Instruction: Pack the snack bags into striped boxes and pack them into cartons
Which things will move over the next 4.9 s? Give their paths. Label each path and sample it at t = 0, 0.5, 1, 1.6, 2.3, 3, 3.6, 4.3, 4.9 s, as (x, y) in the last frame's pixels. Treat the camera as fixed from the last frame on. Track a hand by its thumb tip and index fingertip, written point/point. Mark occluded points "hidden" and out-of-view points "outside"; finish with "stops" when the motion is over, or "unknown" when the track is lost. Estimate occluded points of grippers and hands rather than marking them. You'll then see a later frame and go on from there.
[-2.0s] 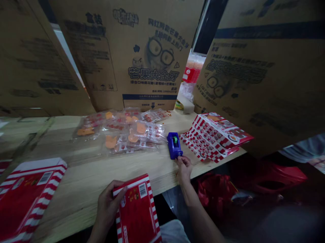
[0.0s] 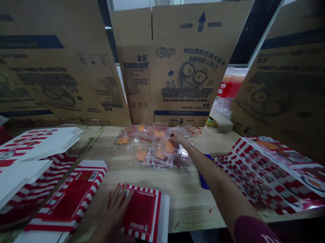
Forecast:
red and white striped box: (140, 212) (130, 207) (132, 208) (133, 210) (134, 201) outside outside outside outside
clear snack bag with orange piece: (175, 150) (173, 181) (175, 200) (176, 200) hidden hidden hidden hidden hidden
left hand: (129, 236)/(132, 192) (135, 228)/(137, 187) (140, 231)/(143, 190) (140, 242)/(144, 192) (148, 207)/(129, 180) (149, 220)/(148, 216) (143, 215)/(145, 215) (140, 212)/(140, 219) (142, 217)/(144, 214)
right hand: (167, 136)/(170, 139) (170, 157)/(163, 152) (161, 198)/(154, 192) (189, 188)/(191, 176) (159, 203)/(168, 200) (169, 211)/(169, 216) (164, 213)/(164, 213) (160, 208)/(165, 214) (191, 195)/(190, 190)

